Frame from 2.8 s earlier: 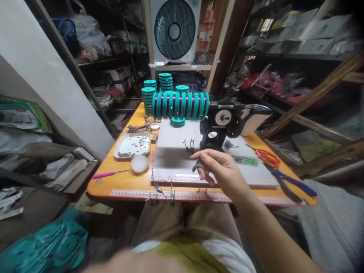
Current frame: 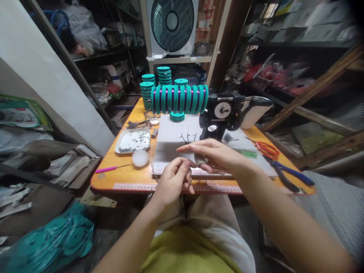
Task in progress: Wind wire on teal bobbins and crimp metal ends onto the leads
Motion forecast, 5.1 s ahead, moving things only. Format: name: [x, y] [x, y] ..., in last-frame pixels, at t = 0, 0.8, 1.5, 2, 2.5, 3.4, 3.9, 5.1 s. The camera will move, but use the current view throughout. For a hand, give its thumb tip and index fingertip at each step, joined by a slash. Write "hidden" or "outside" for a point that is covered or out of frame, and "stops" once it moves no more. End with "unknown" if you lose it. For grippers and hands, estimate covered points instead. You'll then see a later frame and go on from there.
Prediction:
line lead with dark metal weight: [190, 170] [185, 196] [179, 247] [179, 249] [179, 235] [179, 231] [180, 229] [188, 172]
left hand: [191, 161]/[193, 168] [185, 177]/[188, 190] [183, 207]/[186, 226] [183, 215]/[187, 231] [177, 224]/[183, 239] [176, 228]/[184, 241] [177, 227]/[186, 241] [188, 164]/[195, 163]
right hand: [190, 147]/[179, 153] [185, 140]/[196, 157] [188, 140]/[200, 157] [188, 140]/[201, 156] [189, 139]/[200, 156] [181, 221]/[179, 222] [182, 217]/[180, 220] [203, 191]/[200, 194]

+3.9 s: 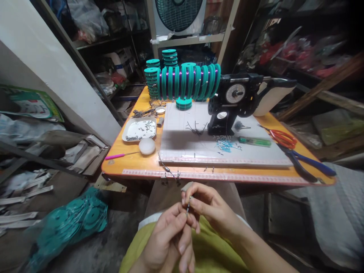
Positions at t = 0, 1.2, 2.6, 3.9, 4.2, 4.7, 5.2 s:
line lead with dark metal weight: [188, 212] [196, 159] [192, 207] [189, 201] [179, 181] hidden hidden
line lead with dark metal weight: [196, 129] [196, 129] hidden hidden [200, 126] [206, 139] [203, 186]
left hand: [184, 210]/[194, 222] [196, 150]/[203, 150] [197, 187]/[202, 202] [192, 186]/[197, 188] [178, 193]/[178, 186] [209, 152]/[208, 139] [203, 183]/[213, 209]
right hand: [190, 200]/[187, 203] [211, 176]/[208, 180] [199, 122]/[212, 138] [193, 119]/[191, 108] [195, 109]/[194, 119] [210, 107]/[209, 127] [204, 123]/[213, 137]

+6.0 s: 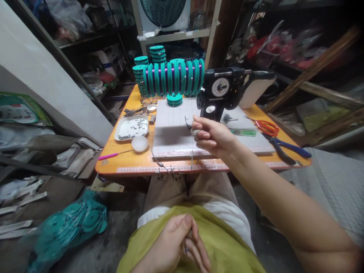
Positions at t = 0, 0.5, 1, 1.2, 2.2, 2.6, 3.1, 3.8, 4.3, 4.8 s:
line lead with dark metal weight: [185, 246] [186, 247] [193, 156] [193, 150] [189, 230] [181, 238] [185, 233] [185, 232] [182, 213] [182, 198]
left hand: [190, 213]/[195, 234] [190, 218]/[195, 240] [201, 187]/[206, 170] [200, 152]/[206, 148] [189, 187]/[198, 209] [183, 201]/[193, 225] [182, 210]/[193, 231] [181, 215]/[197, 234] [181, 207]/[192, 227] [180, 197]/[195, 203]
right hand: [192, 116]/[201, 127] [193, 115]/[202, 126] [193, 118]/[189, 127] [196, 120]/[192, 131] [196, 117]/[207, 130] [194, 118]/[204, 132] [194, 118]/[205, 132] [195, 116]/[207, 131] [197, 114]/[209, 130] [199, 113]/[212, 128]

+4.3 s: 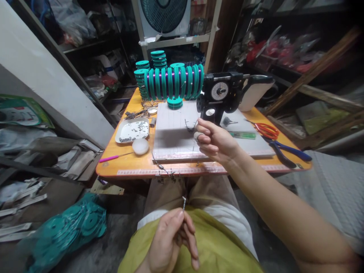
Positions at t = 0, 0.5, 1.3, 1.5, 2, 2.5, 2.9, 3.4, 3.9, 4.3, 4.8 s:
line lead with dark metal weight: [183, 216] [183, 201] [197, 147] [195, 146] [189, 182] [192, 212] [190, 220] [188, 209] [187, 208] [184, 212] [184, 219]
left hand: [182, 211]/[192, 231] [181, 200]/[195, 206] [181, 189]/[185, 174] [188, 156]/[193, 145] [191, 156]/[198, 170] [193, 191]/[201, 209] [194, 199]/[202, 214] [190, 203]/[197, 219] [187, 206]/[194, 222] [183, 211]/[191, 227] [184, 211]/[195, 224]
right hand: [197, 118]/[209, 133] [199, 116]/[212, 131] [198, 124]/[197, 136] [196, 123]/[192, 137] [193, 120]/[204, 135] [198, 120]/[210, 130] [197, 120]/[209, 132] [200, 117]/[212, 129] [196, 121]/[197, 135] [184, 204]/[184, 205] [184, 196]/[184, 201]

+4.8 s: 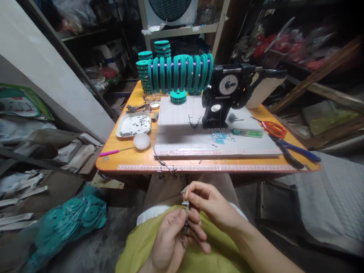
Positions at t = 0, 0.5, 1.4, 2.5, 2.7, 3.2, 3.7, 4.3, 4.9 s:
line lead with dark metal weight: [187, 218] [185, 197] hidden hidden hidden hidden hidden hidden hidden
line lead with dark metal weight: [192, 123] [192, 123] [201, 139] [197, 219] [197, 220] [196, 224] [205, 144] [206, 146] [195, 212]
left hand: [186, 209]/[197, 222] [187, 201]/[193, 207] [190, 162]/[190, 140] [195, 199]/[204, 223] [194, 205]/[203, 229] [194, 208]/[203, 232] [201, 146]/[207, 138] [212, 145]/[211, 161] [200, 180]/[211, 196]
right hand: [187, 194]/[186, 199] [209, 150]/[200, 143] [206, 105]/[204, 119] [208, 117]/[219, 134] [208, 117]/[220, 134] [209, 115]/[220, 134] [207, 121]/[196, 134] [209, 112]/[220, 128] [210, 106]/[222, 120]

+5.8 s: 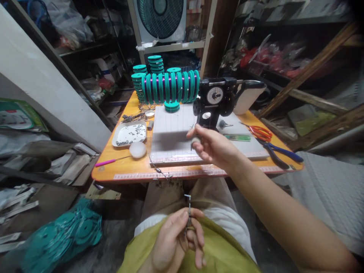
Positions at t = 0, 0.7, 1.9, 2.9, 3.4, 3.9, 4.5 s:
line lead with dark metal weight: [189, 221] [187, 227] stops
left hand: [187, 211]/[202, 218] [183, 231]/[197, 236] [184, 232]/[197, 236] [183, 234]/[197, 238] [184, 234]/[200, 243] [184, 232]/[200, 240] [186, 233]/[201, 239]
right hand: [195, 127]/[191, 139] [185, 211]/[188, 214] [187, 203]/[186, 207] [185, 211]/[185, 215] [189, 222]/[184, 222] [187, 218]/[185, 219] [189, 211]/[186, 214]

